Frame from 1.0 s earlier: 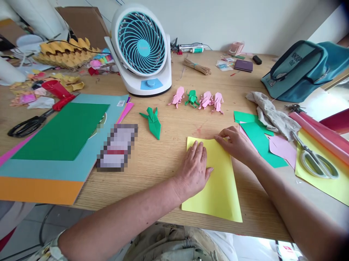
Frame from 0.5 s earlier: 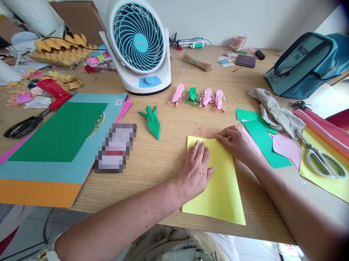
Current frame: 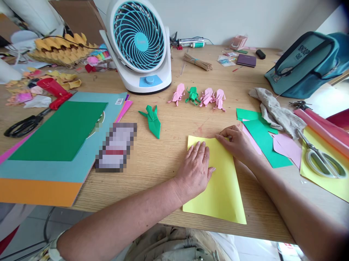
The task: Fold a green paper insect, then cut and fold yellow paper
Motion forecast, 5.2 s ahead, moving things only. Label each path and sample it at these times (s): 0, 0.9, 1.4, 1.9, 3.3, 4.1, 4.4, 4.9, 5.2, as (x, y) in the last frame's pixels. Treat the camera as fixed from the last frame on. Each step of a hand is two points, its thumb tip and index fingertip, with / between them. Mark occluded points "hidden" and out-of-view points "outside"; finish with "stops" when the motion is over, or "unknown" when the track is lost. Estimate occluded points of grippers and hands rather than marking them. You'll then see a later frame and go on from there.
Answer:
yellow paper sheet: (214, 178) (214, 175) (220, 180) (214, 176) (211, 173) stops
right hand: (217, 136)/(221, 141) (224, 140)/(222, 134) (172, 195)/(186, 161) (199, 156)/(199, 143) (222, 165)/(235, 153) (212, 145)/(217, 131) (214, 131)/(222, 116) (210, 168)/(215, 146) (221, 214)/(220, 178)

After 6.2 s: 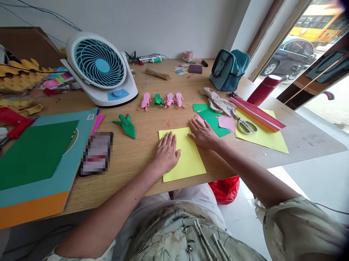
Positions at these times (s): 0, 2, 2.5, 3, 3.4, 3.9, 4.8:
yellow paper sheet: (181, 153) (179, 153) (179, 153) (179, 153) (179, 153) (180, 152) (189, 157)
white-handled scissors: (241, 121) (241, 121) (241, 122) (245, 125) (254, 142) (222, 196) (219, 191)
left hand: (179, 150)/(175, 136) (189, 164)/(188, 149) (193, 180)/(195, 159) (191, 190)/(194, 161) (193, 183)/(192, 158) (191, 178)/(191, 157) (201, 170)/(197, 157)

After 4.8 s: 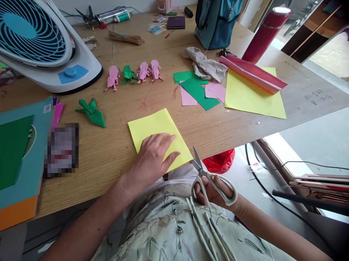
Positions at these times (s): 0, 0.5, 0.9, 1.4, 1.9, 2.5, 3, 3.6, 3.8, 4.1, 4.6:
yellow paper sheet: (160, 141) (161, 142) (163, 144) hidden hidden hidden (167, 148) (167, 149) (169, 149) (170, 151) (170, 154)
left hand: (180, 153)/(177, 138) (184, 142)/(173, 125) (186, 142)/(174, 126) unknown
right hand: (216, 174)/(198, 192) (213, 173)/(193, 190) (213, 177)/(194, 189) (212, 178)/(196, 192) (211, 181)/(197, 194) (208, 173)/(191, 185) (211, 180)/(196, 194) (211, 174)/(195, 187) (211, 177)/(196, 190) (213, 181)/(197, 193) (213, 178)/(198, 191)

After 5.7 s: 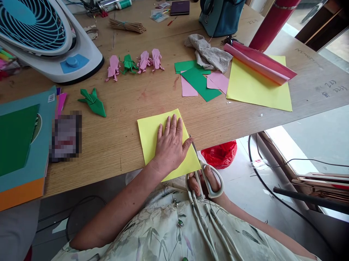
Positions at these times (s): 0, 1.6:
yellow paper sheet: (167, 146) (170, 153)
left hand: (191, 138)/(181, 119) (198, 148)/(184, 127)

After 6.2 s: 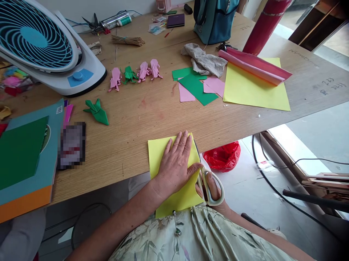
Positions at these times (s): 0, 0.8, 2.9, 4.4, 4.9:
yellow paper sheet: (176, 175) (177, 173) (177, 169) (175, 169) (151, 120)
white-handled scissors: (202, 165) (202, 161) (201, 153) hidden (218, 122)
left hand: (202, 162)/(190, 136) (183, 160)/(179, 138) (191, 136)/(187, 138) (187, 138)/(186, 139) (137, 99)/(137, 101)
right hand: (209, 171)/(199, 193) (209, 167)/(200, 192) (203, 162)/(195, 160) unknown

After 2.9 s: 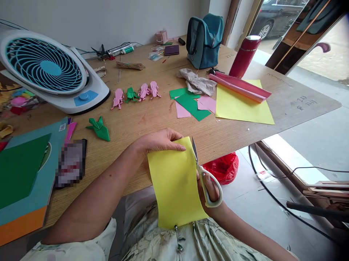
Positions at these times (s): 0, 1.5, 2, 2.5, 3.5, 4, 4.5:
yellow paper sheet: (176, 183) (175, 183) (151, 136) (181, 110) (176, 102) (153, 127) (156, 128)
white-handled scissors: (198, 166) hidden (212, 137) (220, 122) (230, 105) stops
left hand: (188, 150)/(185, 152) (185, 153)/(185, 153) (139, 118)/(139, 119) (168, 89)/(169, 90) (159, 86)/(157, 98) (129, 116)/(130, 125) (128, 115)/(131, 126)

